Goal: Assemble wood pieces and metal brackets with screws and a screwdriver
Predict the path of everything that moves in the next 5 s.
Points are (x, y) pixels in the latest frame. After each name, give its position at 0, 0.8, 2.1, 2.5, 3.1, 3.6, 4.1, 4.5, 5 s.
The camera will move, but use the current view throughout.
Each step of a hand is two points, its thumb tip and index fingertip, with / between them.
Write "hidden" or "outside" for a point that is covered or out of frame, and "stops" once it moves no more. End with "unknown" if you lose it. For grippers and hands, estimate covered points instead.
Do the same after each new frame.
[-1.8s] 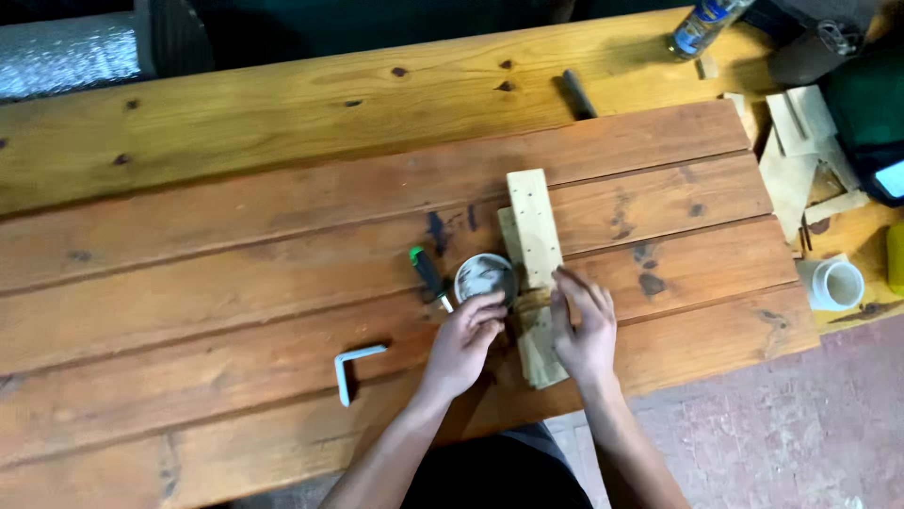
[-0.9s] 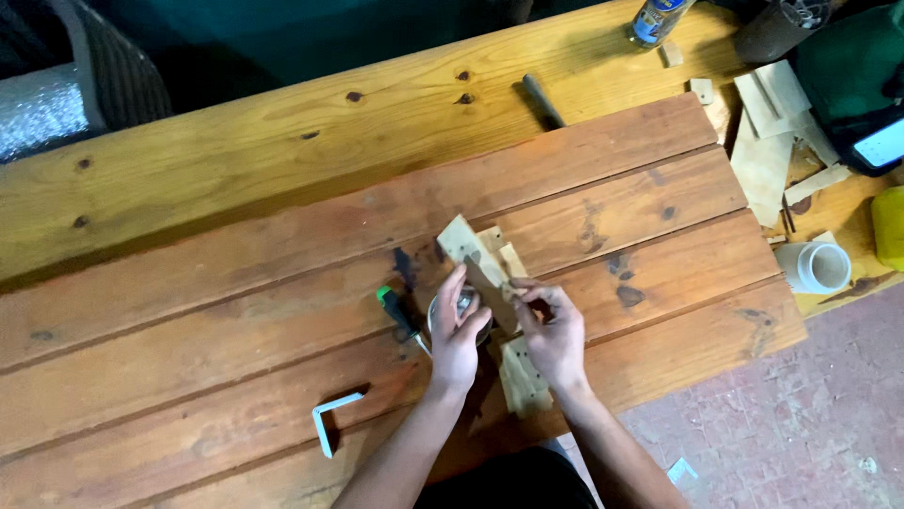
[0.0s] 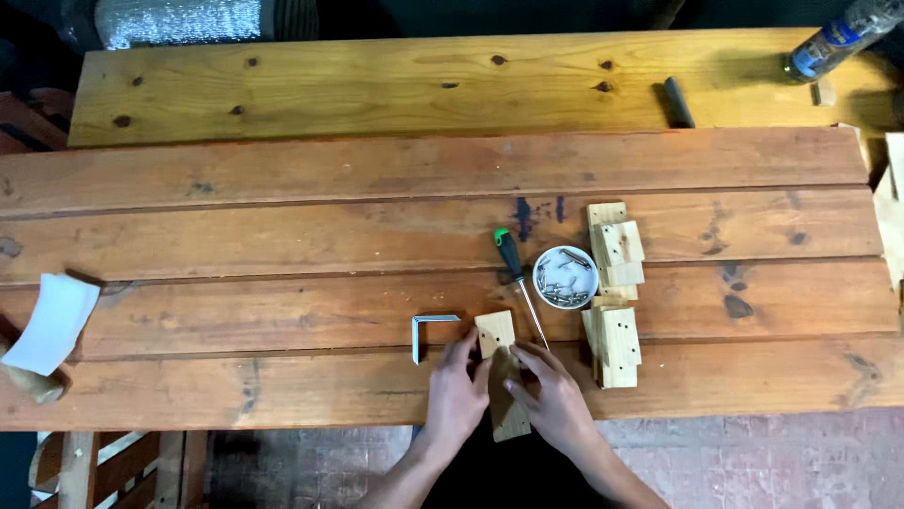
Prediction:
metal L-bracket: (417, 320) (413, 317) (500, 331) (500, 335) (498, 335) (498, 333) (507, 326) (506, 330) hidden
small drilled wooden block: (620, 336) (620, 336) (620, 336) (620, 336) (620, 336) (620, 336) (619, 329) (614, 328) (521, 344)
left hand: (491, 357)/(477, 327) (408, 347)/(397, 352) (505, 381)/(492, 352) (508, 380)/(494, 347) (508, 379)/(499, 353) (505, 379)/(499, 354) (512, 363)/(513, 344) (501, 368)/(504, 346) (501, 358)/(501, 351)
right hand: (507, 384)/(509, 348) (438, 323)/(446, 320) (499, 316)/(499, 309) (496, 318)/(497, 315) (498, 320)/(496, 315) (526, 344)/(527, 330) (595, 359)/(642, 326) (608, 362)/(633, 329) (542, 367)/(539, 300)

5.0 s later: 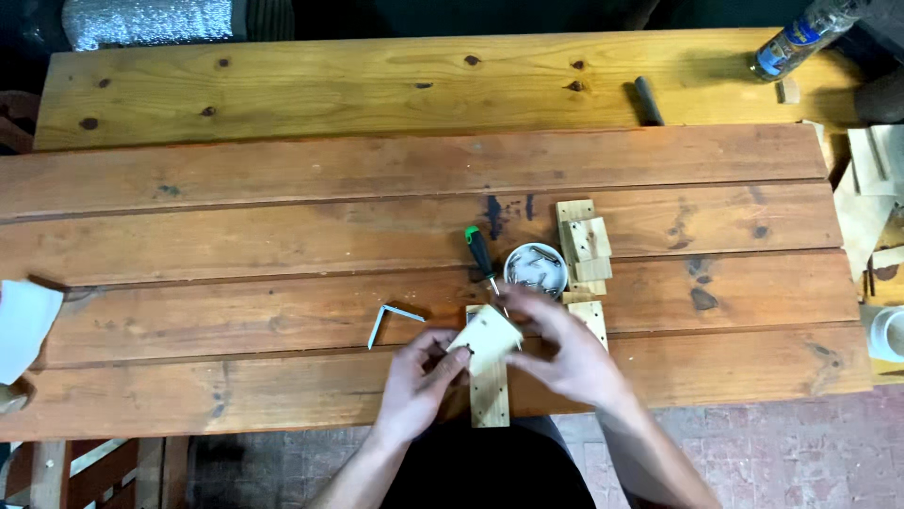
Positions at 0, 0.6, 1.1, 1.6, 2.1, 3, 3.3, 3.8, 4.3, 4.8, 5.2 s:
small drilled wooden block: (484, 339) (481, 297) (484, 294) (482, 296) (479, 296) (484, 315) (486, 316) (484, 316) (485, 314) (492, 305) (482, 311)
left hand: (466, 353)/(467, 347) (467, 331)/(453, 308) (476, 314)/(473, 301) (471, 319)/(476, 309) (467, 316)/(473, 306) (471, 364)/(469, 355) (470, 365)/(472, 353) (470, 365)/(470, 354) (476, 363)/(473, 349) (476, 377)/(470, 352) (476, 372)/(469, 348)
right hand: (505, 362)/(501, 295) (491, 302)/(491, 288) (487, 310)/(483, 275) (479, 302)/(477, 278) (479, 302)/(475, 279) (474, 322)/(479, 307) (477, 323)/(486, 308) (474, 324)/(483, 308) (475, 323)/(477, 303) (480, 314)/(485, 294) (483, 317)/(474, 300)

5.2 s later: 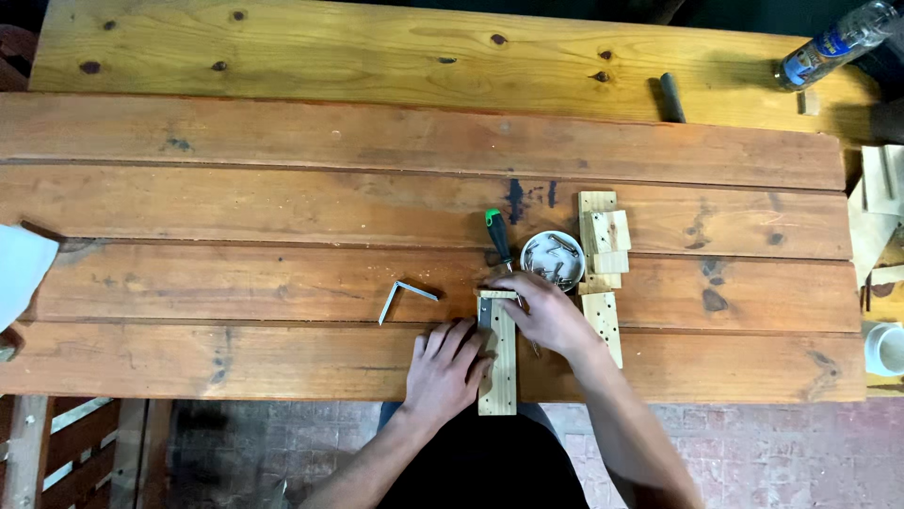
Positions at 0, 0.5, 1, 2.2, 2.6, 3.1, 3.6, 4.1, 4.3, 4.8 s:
small drilled wooden block: (499, 296) (474, 268) (471, 253) stops
green and black screwdriver: (504, 252) (504, 252) (504, 252) (504, 252) (504, 252) (504, 252) (504, 252) (504, 252) (503, 254) (568, 311)
left hand: (489, 357)/(484, 332) (499, 361)/(484, 337) (494, 344)/(488, 317) (490, 344)/(496, 317) (477, 344)/(474, 319) (478, 323)/(481, 308) (475, 318)/(476, 300) (482, 313)/(482, 301) (480, 312)/(480, 304) (476, 315)/(478, 307)
right hand: (500, 302)/(491, 284) (484, 269)/(487, 235) (548, 279)/(546, 268) (528, 283)/(529, 285) (516, 304)/(509, 297) (490, 308)/(488, 306) (485, 303)/(475, 308) (515, 335)/(522, 327) (514, 336)/(516, 332) (501, 317)/(503, 311)

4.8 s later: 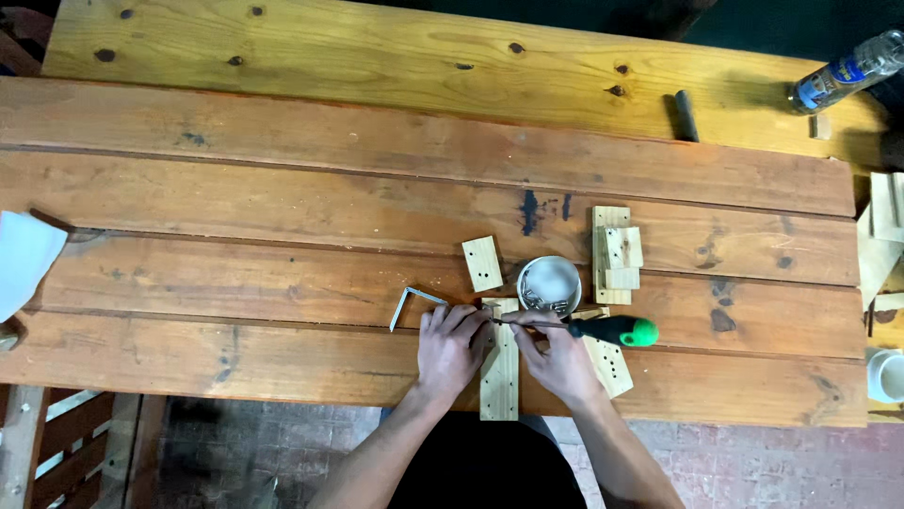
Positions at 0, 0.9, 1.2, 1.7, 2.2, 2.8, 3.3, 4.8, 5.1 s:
green and black screwdriver: (583, 328) (547, 333) (559, 319) (541, 323) (541, 323) (555, 316) (619, 296) (584, 339) (578, 349)
left hand: (487, 325)/(489, 317) (491, 324)/(494, 315) (489, 322)/(492, 315) (489, 321)/(493, 317) (489, 322)/(492, 314) (495, 321)/(494, 313) (537, 328)/(539, 325) (476, 341)/(482, 338) (476, 339)/(480, 337)
right hand: (512, 329)/(515, 323) (503, 324)/(510, 327) (505, 323)/(508, 316) (501, 319)/(506, 314) (506, 320)/(512, 317) (509, 327)/(518, 324) (564, 327)/(571, 335) (527, 342)/(529, 337) (515, 344)/(519, 342)

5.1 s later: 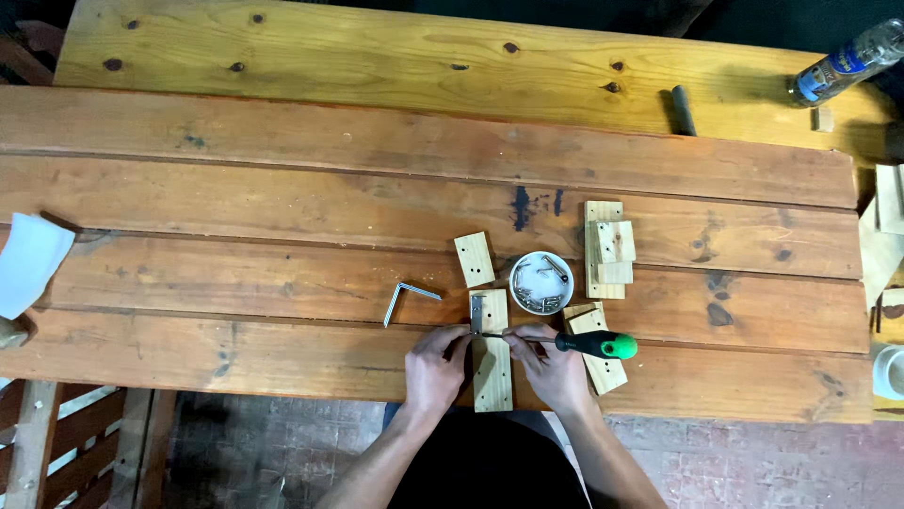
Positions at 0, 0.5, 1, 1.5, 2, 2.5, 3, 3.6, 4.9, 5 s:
green and black screwdriver: (569, 342) (576, 344) (577, 344) (571, 343) (550, 347) (544, 350) (542, 354) (532, 359) (531, 350) (531, 348)

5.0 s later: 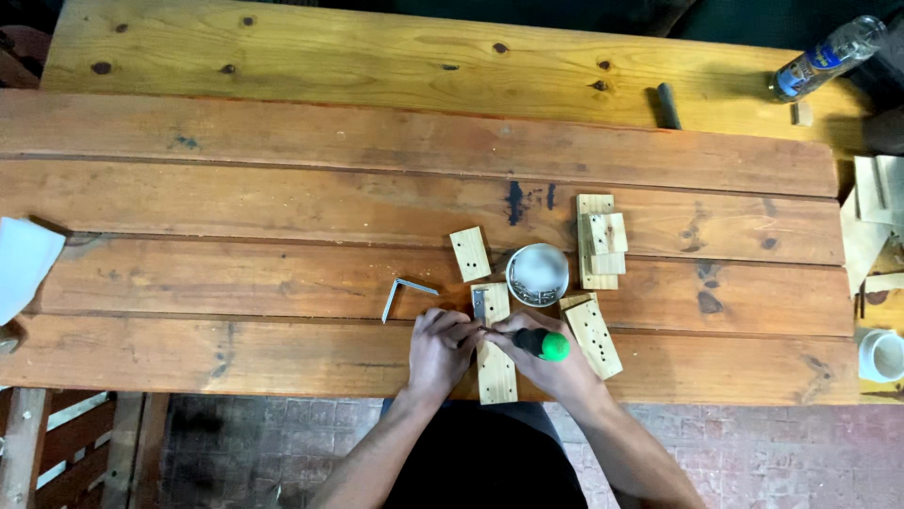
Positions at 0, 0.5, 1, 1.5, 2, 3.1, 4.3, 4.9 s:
long drilled wooden plank: (494, 345) (494, 347) (495, 346) (496, 345) (495, 347) (493, 344) (441, 332) (531, 286)
metal L-bracket: (479, 303) (479, 304) (480, 304) (479, 304) (480, 303) (478, 304) (500, 365) (510, 335)
green and black screwdriver: (525, 339) (507, 336) (507, 336) (515, 337) (500, 324) (521, 285) (495, 290) (495, 290)
left hand: (482, 330)/(482, 325) (483, 332)/(484, 325) (482, 331)/(486, 325) (481, 330)/(484, 322) (483, 329)/(481, 329) (508, 339)/(468, 308) (464, 345)/(473, 345) (442, 274)/(453, 245)
right hand: (491, 337)/(496, 332) (489, 336)/(483, 331) (495, 339)/(490, 337) (493, 339)/(495, 335) (482, 325)/(493, 329) (520, 340)/(524, 333) (485, 345)/(481, 338) (514, 325)/(520, 308)

